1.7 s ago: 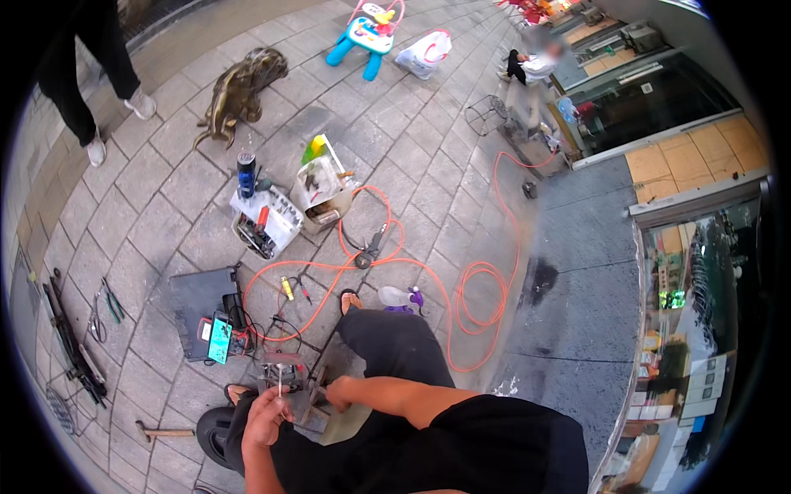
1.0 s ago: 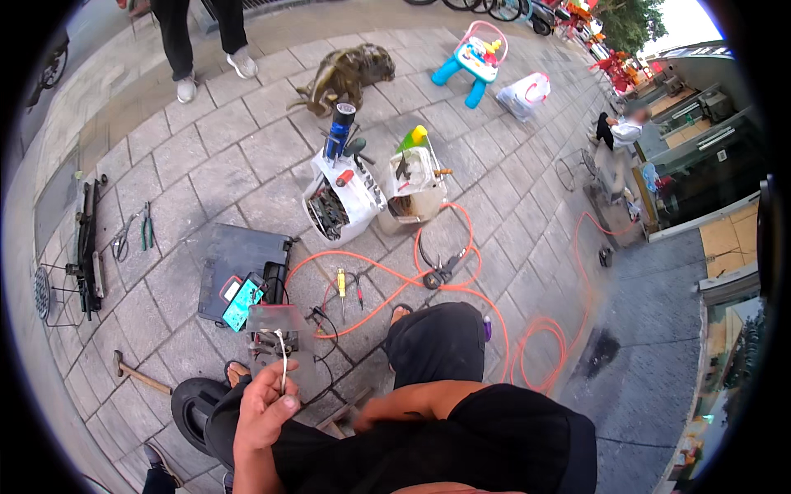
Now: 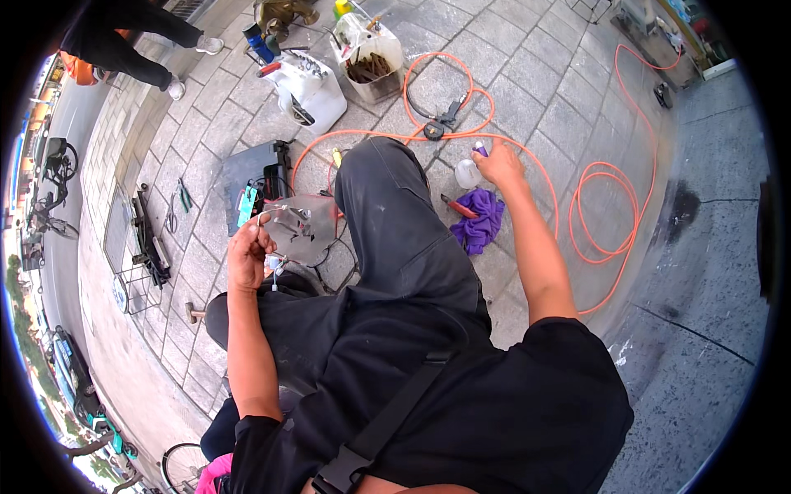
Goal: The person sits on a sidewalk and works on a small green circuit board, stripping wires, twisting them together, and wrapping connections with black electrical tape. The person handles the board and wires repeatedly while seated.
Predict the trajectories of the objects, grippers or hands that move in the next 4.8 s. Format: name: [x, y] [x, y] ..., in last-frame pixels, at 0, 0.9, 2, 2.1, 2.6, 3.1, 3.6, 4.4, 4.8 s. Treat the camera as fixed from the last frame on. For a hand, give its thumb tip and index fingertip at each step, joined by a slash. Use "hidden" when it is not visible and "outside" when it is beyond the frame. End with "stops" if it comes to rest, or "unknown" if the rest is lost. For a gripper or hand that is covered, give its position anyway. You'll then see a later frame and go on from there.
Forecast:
metal tin with white wire handle: [300, 228] [327, 165] [393, 69] [393, 72] [389, 71] [342, 130] [323, 154] [315, 134] [354, 103]
small wooden stool: hidden hidden hidden hidden hidden hidden [366, 265] [371, 283] [371, 283]
clear spray bottle with purple trigger: [470, 170] [489, 163] [505, 156] [505, 156] [505, 156] [505, 156] [505, 156] [505, 156] hidden
left hand: [251, 225]/[268, 216] [296, 163]/[307, 163] [383, 124]/[379, 115] [383, 138]/[381, 119] [369, 279]/[367, 269] [378, 253]/[373, 242] [378, 236]/[368, 222] [341, 258]/[335, 232] [286, 254]/[281, 233]
right hand: [478, 151]/[496, 146] [501, 140]/[515, 129] [334, 111]/[335, 109] [333, 113]/[333, 107] [320, 119]/[324, 116] [309, 142]/[318, 139] [328, 139]/[340, 134] [353, 122]/[362, 118] [407, 79]/[412, 76]

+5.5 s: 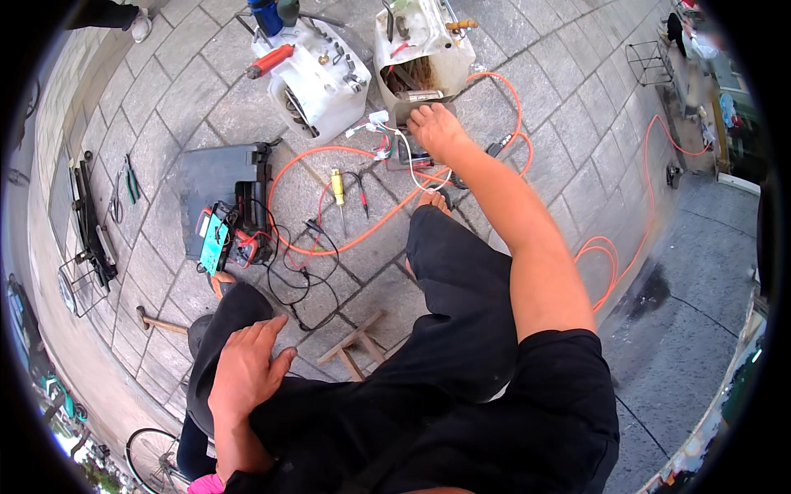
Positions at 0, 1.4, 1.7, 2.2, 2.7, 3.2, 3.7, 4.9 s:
roll of black electrical tape: hidden hidden hidden hidden hidden [423, 123] [416, 121] [236, 291]
left hand: [292, 354]/[282, 319] [293, 352]/[282, 317] [291, 353]/[282, 317] [297, 351]/[288, 318] [303, 352]/[296, 319] [302, 348]/[295, 314] [304, 348]/[295, 315] [218, 299]/[209, 256]
right hand: [429, 137]/[421, 128] [430, 163]/[432, 163] [426, 155]/[430, 162] [419, 140]/[421, 140] [423, 139]/[425, 140] [424, 114]/[432, 130] [413, 115]/[428, 115] [256, 313]/[243, 274]

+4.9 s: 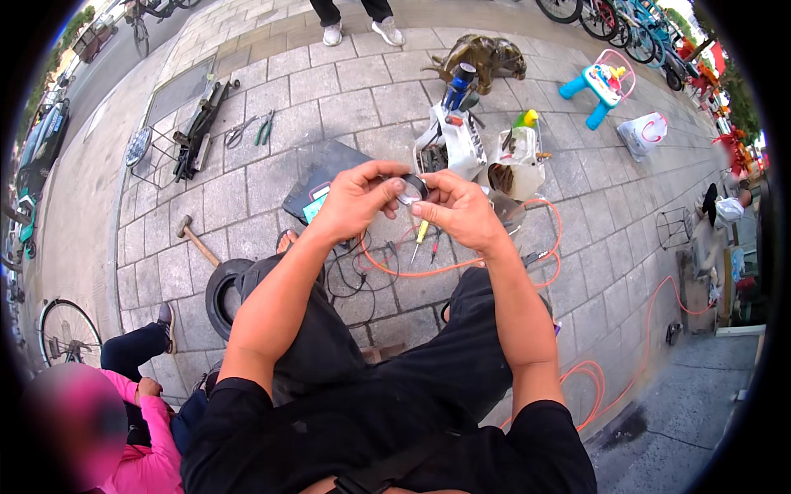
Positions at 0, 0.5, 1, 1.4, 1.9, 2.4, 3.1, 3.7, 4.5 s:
roll of black electrical tape: [412, 189] [414, 173] [417, 182] [418, 188] [406, 183] [412, 196] [408, 170] [414, 189] [412, 192]
left hand: [403, 183]/[407, 166] [403, 164]/[413, 159] [409, 173]/[416, 163] [413, 177]/[424, 173] [400, 174]/[406, 164] [409, 218]/[417, 187] [408, 196]/[407, 145] [403, 201]/[420, 167] [404, 207]/[409, 176]
right hand: [417, 204]/[416, 187] [427, 185]/[418, 179] [432, 188]/[427, 188] [434, 186]/[426, 184] [416, 179]/[413, 190] [434, 192]/[435, 195] [443, 259]/[445, 251] [427, 199]/[422, 197] [426, 205]/[424, 200]

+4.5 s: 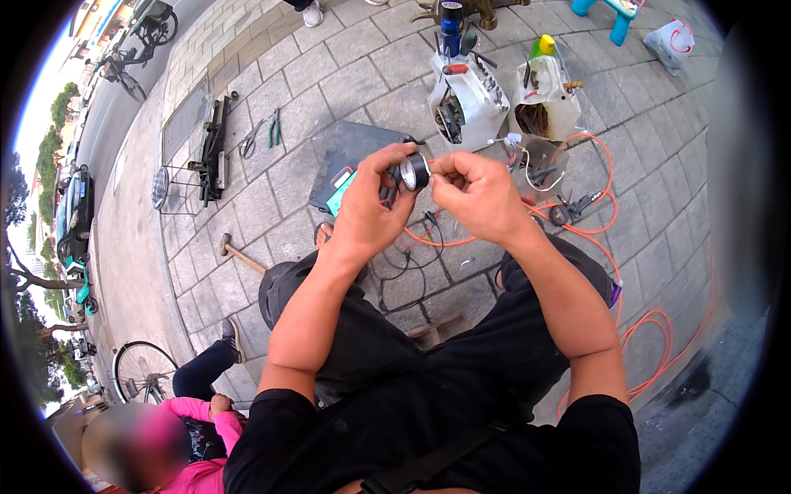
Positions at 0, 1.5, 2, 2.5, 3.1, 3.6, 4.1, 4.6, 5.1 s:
roll of black electrical tape: [414, 172] [427, 173] [424, 166] [433, 163] [438, 162] [440, 163] [436, 163] [435, 162] [429, 162]
left hand: [412, 190]/[404, 156] [425, 186]/[434, 180] [421, 185]/[432, 177] [435, 190]/[439, 175] [443, 189]/[442, 172] [442, 188]/[443, 171] [439, 188]/[441, 172] [441, 187]/[440, 167] [438, 187]/[433, 175]
right hand: [435, 184]/[433, 177] [442, 196]/[438, 188] [446, 186]/[438, 179] [444, 175]/[428, 165] [453, 165]/[447, 168] [456, 171]/[440, 167] [453, 168]/[438, 166] [455, 169]/[439, 166] [448, 172]/[437, 163]

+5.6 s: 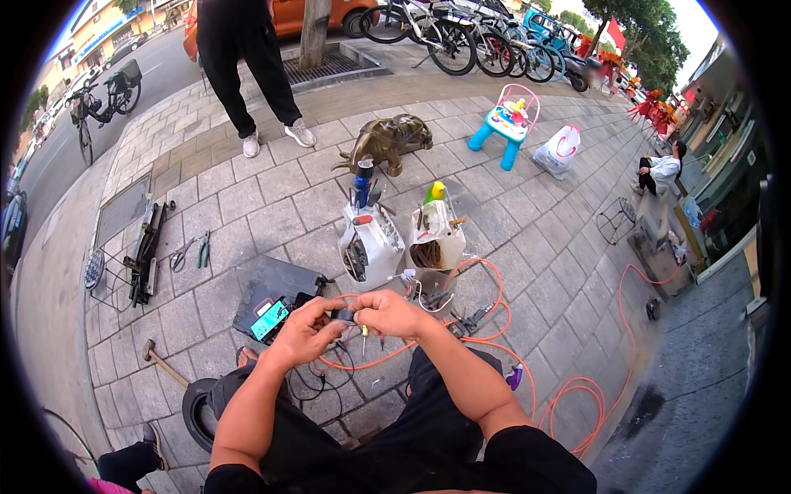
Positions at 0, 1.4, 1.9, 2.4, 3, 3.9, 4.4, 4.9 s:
roll of black electrical tape: [342, 315] [354, 285] [349, 298] [345, 296] [345, 295] [356, 271] [405, 255] [421, 254]
left hand: [343, 326]/[340, 305] [361, 306]/[355, 293] [356, 308]/[352, 299] [343, 304]/[341, 298] [354, 300]/[351, 291] [202, 170]/[187, 163] [261, 320]/[267, 323] [291, 341]/[289, 345]
right hand: [354, 316]/[342, 311] [372, 287]/[371, 279] [371, 289]/[372, 293] [373, 284]/[369, 290] [366, 297]/[367, 301] [361, 280]/[358, 270] [428, 236]/[405, 248] [440, 233]/[424, 261]

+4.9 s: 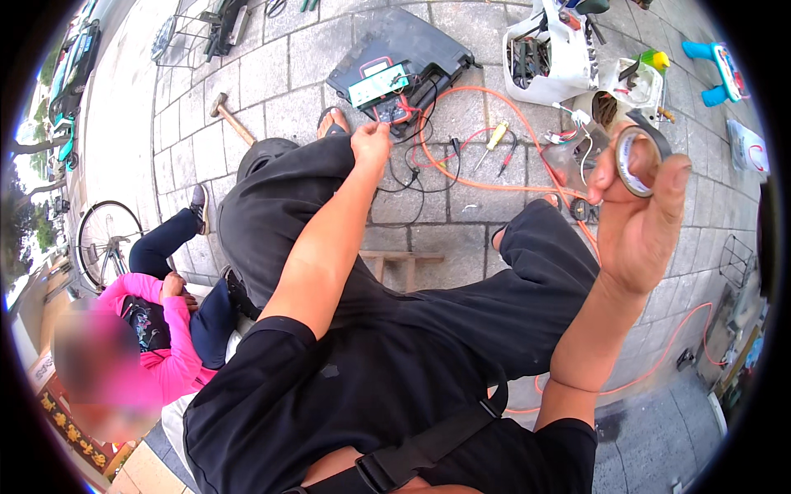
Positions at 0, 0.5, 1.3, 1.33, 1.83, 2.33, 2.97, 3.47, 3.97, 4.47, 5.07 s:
roll of black electrical tape: [643, 158] [632, 151] [613, 130] [614, 131] [607, 118] [451, 225] [431, 185] [413, 205] [420, 200] [402, 189] [448, 281]
green circuit board with wires: [378, 85] [389, 80] [375, 79] [376, 78] [356, 159] [315, 361] [321, 342] [341, 376] [332, 383] [334, 379] [334, 375]
left hand: [385, 126]/[381, 129] [383, 103]/[377, 59] [380, 102]/[370, 67] [379, 101]/[369, 66] [366, 170]/[363, 100] [353, 316]/[310, 252] [366, 302]/[305, 233] [388, 316]/[367, 262] [400, 306]/[403, 294] [406, 301]/[403, 289] [408, 297]/[401, 291]
right hand: [691, 169]/[636, 169] [674, 159]/[625, 163] [644, 121]/[606, 121] [646, 117]/[604, 118] [610, 107]/[582, 109] [465, 204]/[447, 192] [401, 214]/[444, 180] [387, 226]/[430, 196] [385, 212]/[419, 193] [371, 202]/[410, 181] [430, 303]/[446, 271]

